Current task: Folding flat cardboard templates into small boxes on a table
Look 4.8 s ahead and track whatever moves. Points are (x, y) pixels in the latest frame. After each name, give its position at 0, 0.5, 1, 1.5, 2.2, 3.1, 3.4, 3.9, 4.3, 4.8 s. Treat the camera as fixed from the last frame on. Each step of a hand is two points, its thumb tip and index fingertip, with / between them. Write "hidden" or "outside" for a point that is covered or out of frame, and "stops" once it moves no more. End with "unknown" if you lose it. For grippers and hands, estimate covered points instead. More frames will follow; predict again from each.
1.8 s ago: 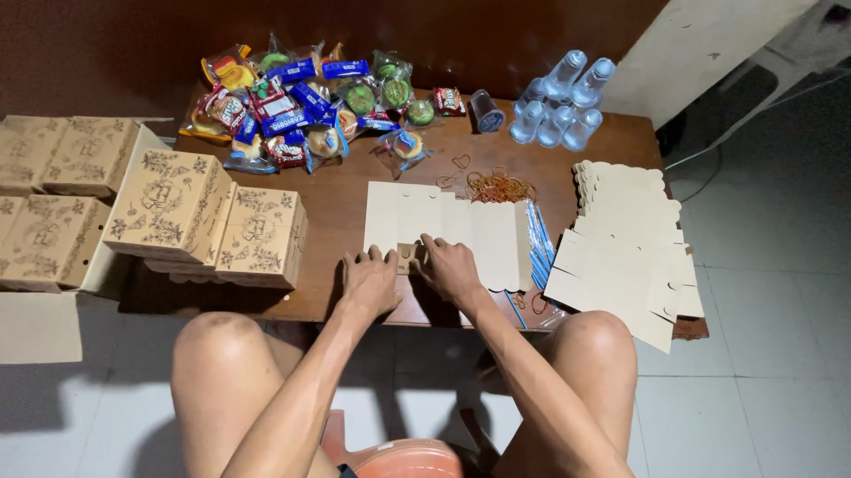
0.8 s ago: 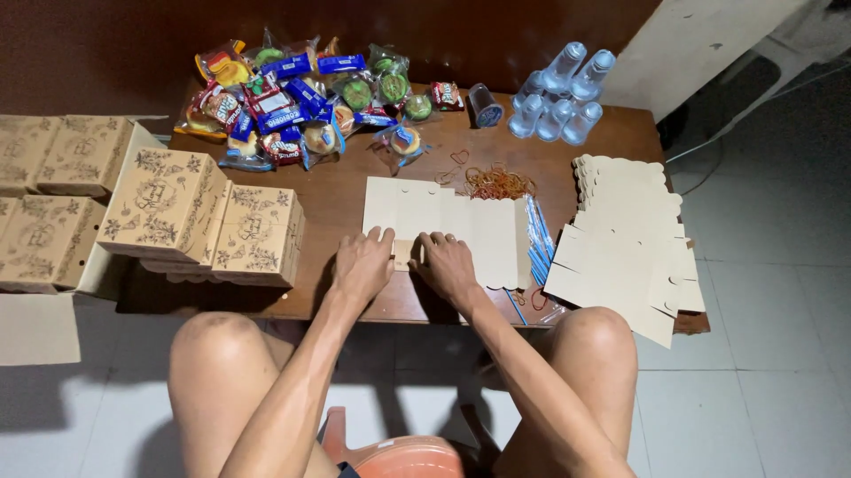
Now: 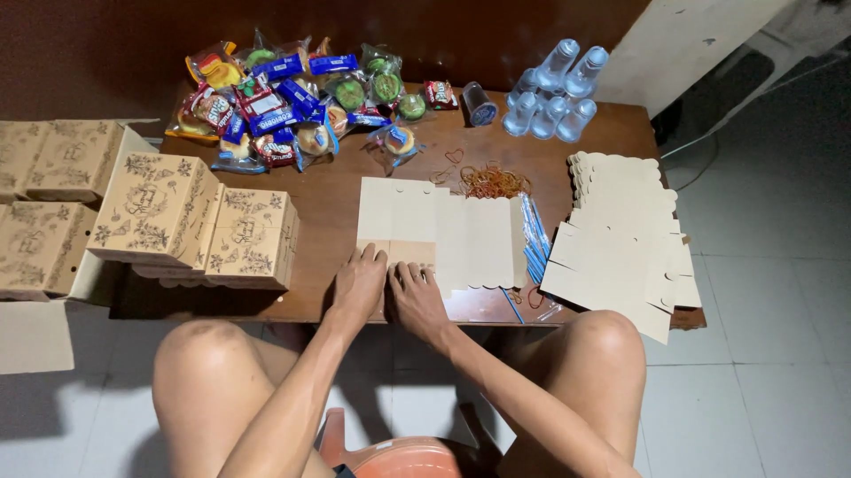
left hand: (376, 273)/(381, 257) (384, 287)/(383, 255) (390, 294)/(395, 263) (392, 295)/(392, 265) (437, 297)/(422, 268) (386, 294)/(372, 268) (371, 292)/(356, 268) (396, 286)/(380, 251) (412, 310)/(414, 279) (416, 306)/(415, 264)
right hand: (388, 296)/(390, 270) (386, 307)/(388, 273) (385, 312)/(391, 274) (388, 315)/(407, 273) (407, 306)/(424, 272) (403, 298)/(423, 270) (404, 299)/(424, 272) (411, 282)/(433, 282) (486, 278)/(481, 267) (457, 294)/(449, 260)

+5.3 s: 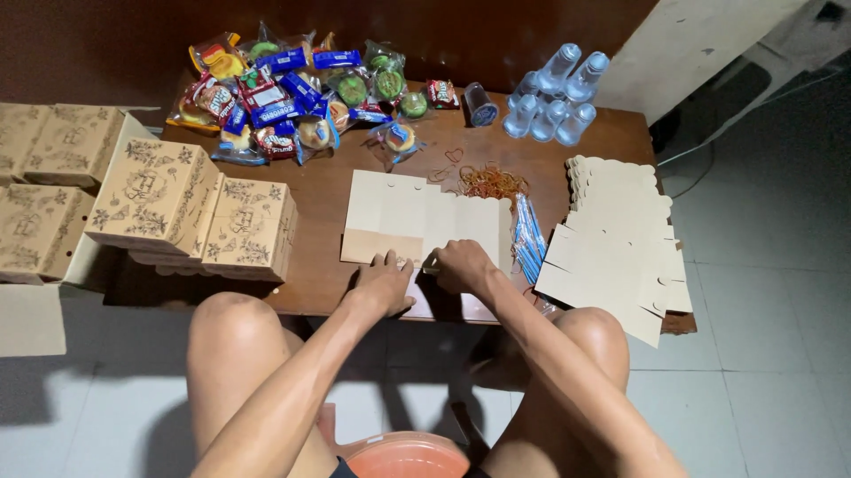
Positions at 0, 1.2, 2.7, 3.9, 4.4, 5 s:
flat cardboard box template: (428, 230) (429, 229) (429, 226) (420, 230) (403, 218) (405, 219)
left hand: (414, 299)/(408, 262) (424, 308)/(420, 271) (418, 312)/(419, 271) (415, 304)/(404, 269) (426, 301)/(425, 272) (434, 310)/(430, 267)
right hand: (446, 279)/(442, 259) (435, 266)/(443, 244) (461, 267)/(480, 243) (472, 271)/(468, 275) (448, 268)/(442, 274) (458, 265)/(466, 263)

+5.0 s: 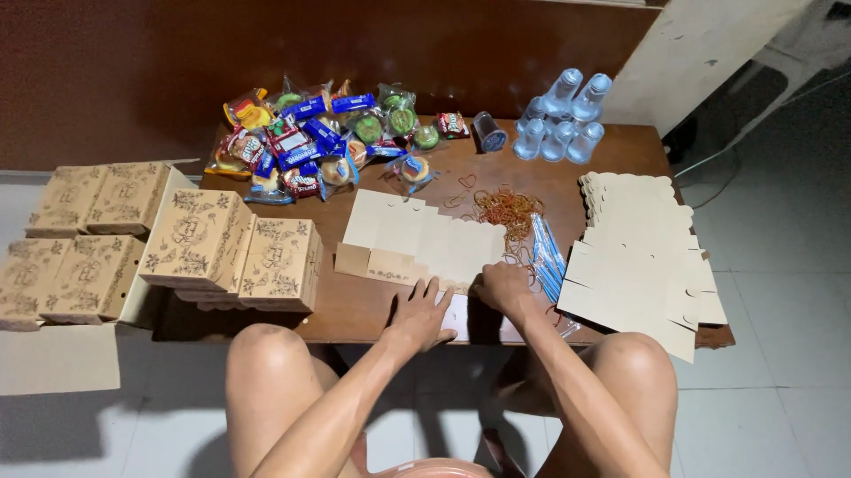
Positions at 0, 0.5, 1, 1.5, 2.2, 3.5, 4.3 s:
left hand: (456, 333)/(449, 291) (444, 340)/(434, 315) (444, 337)/(447, 297) stops
right hand: (478, 287)/(486, 285) (455, 323)/(452, 269) (449, 326)/(452, 276) (455, 323)/(471, 274) (454, 317)/(476, 274) (497, 279)/(493, 277) (495, 280)/(495, 277)

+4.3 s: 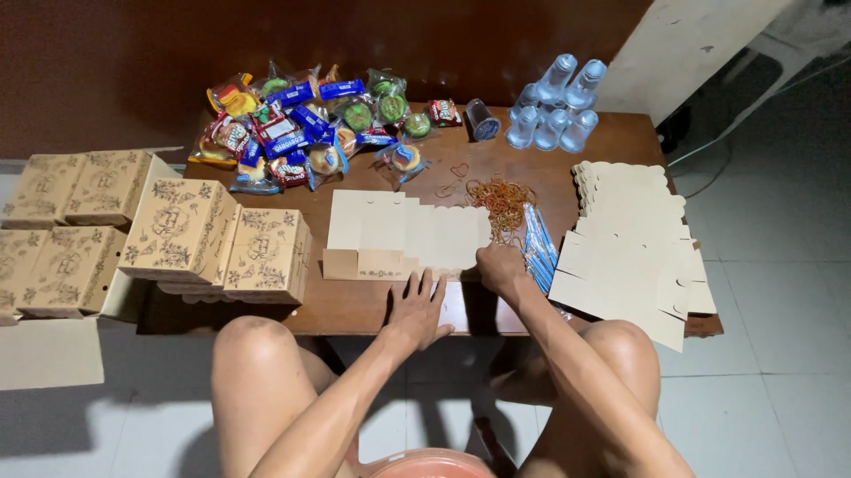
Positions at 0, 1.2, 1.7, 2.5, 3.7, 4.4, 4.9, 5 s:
flat cardboard box template: (407, 239) (412, 246) (435, 278) (436, 285) (435, 283) (442, 289) stops
left hand: (453, 327)/(443, 282) (380, 298)/(391, 277) (430, 344)/(408, 326) (399, 251)/(410, 192) (360, 275)/(378, 226) (368, 280)/(385, 232) (368, 282)/(383, 240) (368, 281)/(381, 241)
right hand: (488, 270)/(488, 267) (447, 292)/(437, 282) (476, 335)/(462, 313) (459, 258)/(455, 221) (412, 266)/(412, 228) (436, 279)/(421, 240) (426, 278)/(421, 240) (423, 272)/(422, 237)

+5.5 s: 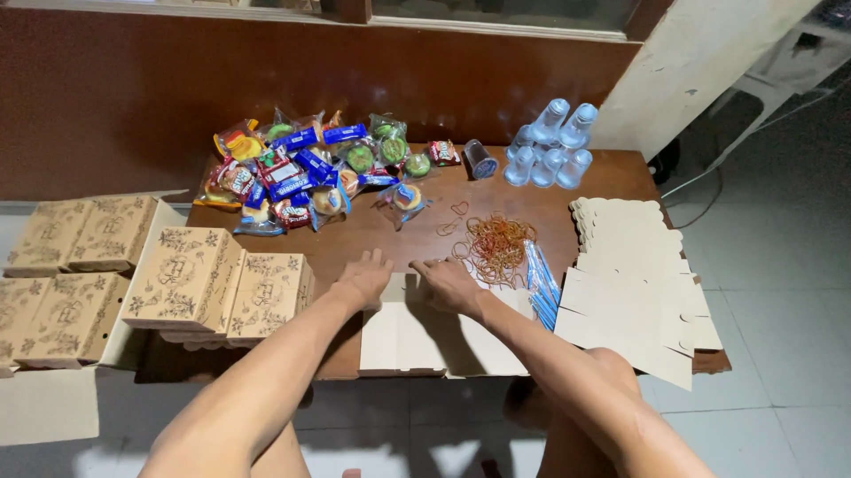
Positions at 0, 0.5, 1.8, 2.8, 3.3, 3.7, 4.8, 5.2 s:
left hand: (376, 309)/(384, 273) (389, 307)/(383, 293) (380, 327)/(389, 296) (377, 324)/(374, 298) (395, 334)/(393, 287) (400, 330)/(396, 287) (407, 323)/(395, 291) (405, 307)/(398, 298)
right hand: (429, 301)/(416, 268) (429, 285)/(422, 281) (397, 326)/(403, 297) (393, 326)/(398, 292) (397, 322)/(404, 296) (400, 324)/(404, 299) (456, 295)/(451, 261) (460, 290)/(453, 258)

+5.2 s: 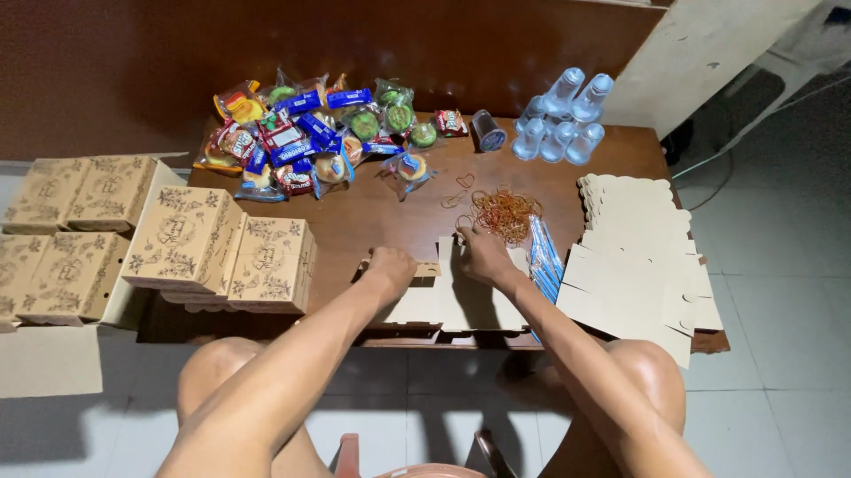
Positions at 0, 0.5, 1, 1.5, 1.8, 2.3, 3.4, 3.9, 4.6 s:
flat cardboard box template: (443, 288) (427, 285) (422, 289) (424, 289) (424, 288) (424, 289) (411, 300) (407, 304) (405, 305)
left hand: (407, 279)/(400, 270) (392, 256)/(390, 256) (428, 309)/(421, 266) (428, 301)/(421, 262) (427, 304)/(421, 261) (426, 303)/(421, 261) (404, 268)/(405, 274) (445, 299)/(440, 263) (448, 317)/(442, 272)
right hand: (463, 264)/(457, 231) (444, 260)/(443, 257) (439, 280)/(438, 271) (423, 297)/(430, 276) (430, 297)/(436, 267) (438, 290)/(450, 260) (463, 269)/(462, 259) (455, 275)/(454, 272) (451, 292)/(458, 278)

